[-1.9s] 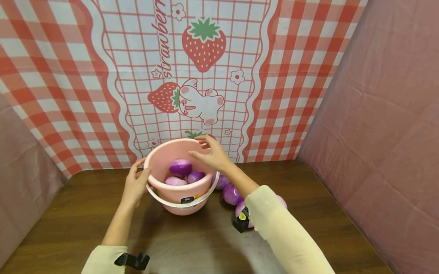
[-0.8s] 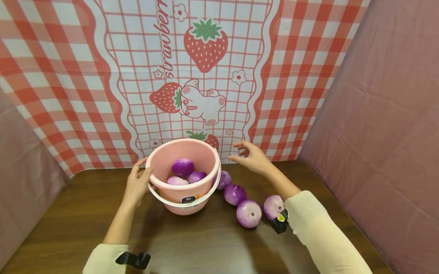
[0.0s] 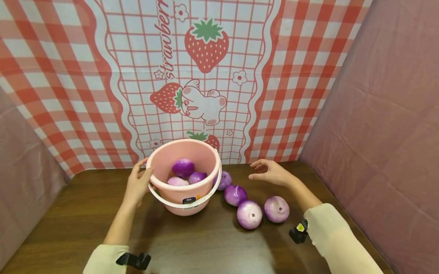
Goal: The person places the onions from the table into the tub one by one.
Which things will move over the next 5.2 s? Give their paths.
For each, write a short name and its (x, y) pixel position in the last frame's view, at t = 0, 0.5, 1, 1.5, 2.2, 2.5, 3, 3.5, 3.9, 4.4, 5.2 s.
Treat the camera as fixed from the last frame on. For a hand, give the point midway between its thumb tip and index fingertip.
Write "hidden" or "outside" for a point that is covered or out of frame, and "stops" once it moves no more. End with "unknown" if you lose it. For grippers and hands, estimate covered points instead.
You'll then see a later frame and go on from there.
pale purple onion: (276, 209) (276, 209) (276, 209) (276, 209) (276, 210) (277, 207) (275, 198) (272, 191) (268, 184) (260, 177) (248, 165)
right hand: (253, 171) (262, 180) (267, 189) (269, 197) (271, 201) (272, 198) (270, 188) (268, 181) (263, 176) (256, 169) (244, 157)

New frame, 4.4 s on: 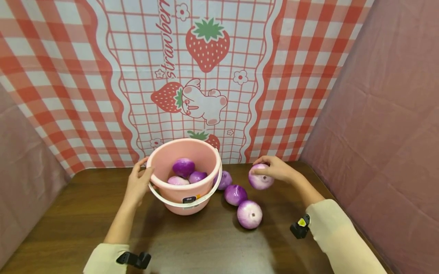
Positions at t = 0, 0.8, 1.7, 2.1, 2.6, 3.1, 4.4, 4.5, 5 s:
pale purple onion: (261, 177) (249, 165) (235, 156) (228, 154) (224, 151) (216, 150) (178, 181) stops
right hand: (257, 169) (244, 157) (231, 148) (226, 145) (223, 141) (214, 140) (207, 143) (209, 144) (223, 147)

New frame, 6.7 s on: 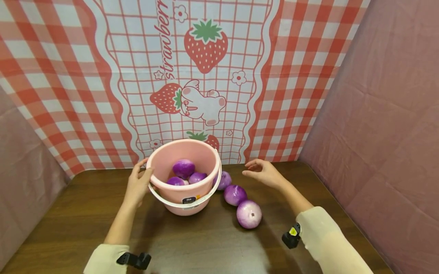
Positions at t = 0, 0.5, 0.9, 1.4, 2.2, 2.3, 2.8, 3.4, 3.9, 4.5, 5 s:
pale purple onion: (249, 215) (249, 215) (249, 215) (249, 215) (249, 215) (249, 215) (249, 214) (249, 216) (251, 205) (252, 190) (249, 177)
right hand: (248, 170) (250, 177) (251, 183) (251, 191) (251, 200) (250, 201) (249, 205) (249, 207) (253, 198) (254, 183) (252, 170)

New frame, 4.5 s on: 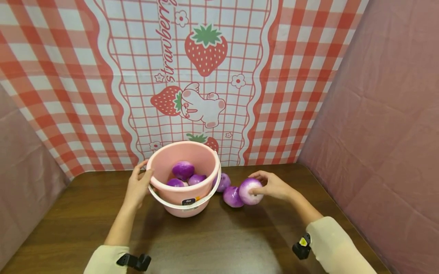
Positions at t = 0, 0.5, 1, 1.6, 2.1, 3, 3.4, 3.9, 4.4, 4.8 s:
pale purple onion: (251, 191) (248, 178) (243, 164) (235, 152) (227, 149) (215, 149) (209, 150) (202, 151) (197, 153) (193, 154)
right hand: (254, 184) (251, 172) (247, 158) (239, 146) (231, 142) (219, 142) (213, 144) (206, 144) (201, 146) (197, 148)

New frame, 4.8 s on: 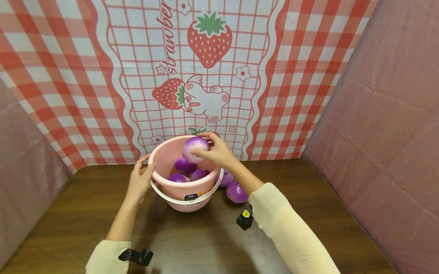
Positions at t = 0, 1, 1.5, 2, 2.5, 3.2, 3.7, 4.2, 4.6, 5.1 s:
pale purple onion: (195, 150) (190, 151) (201, 173) stops
right hand: (200, 143) (194, 145) (196, 145) (214, 137) (225, 142) (237, 155) (240, 167) (240, 179) (242, 185) (241, 188)

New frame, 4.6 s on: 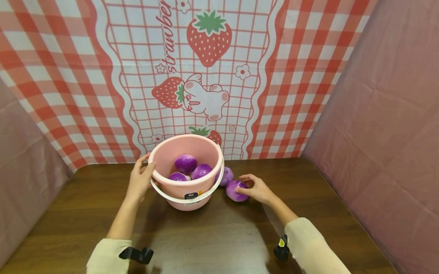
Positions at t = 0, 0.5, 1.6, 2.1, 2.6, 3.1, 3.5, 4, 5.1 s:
dark purple onion: (237, 191) (237, 191) (240, 177) (237, 160) (235, 151) (230, 146) (225, 143) (218, 142) (200, 145)
right hand: (242, 184) (241, 187) (244, 172) (242, 157) (240, 147) (234, 142) (229, 139) (222, 138) (205, 140)

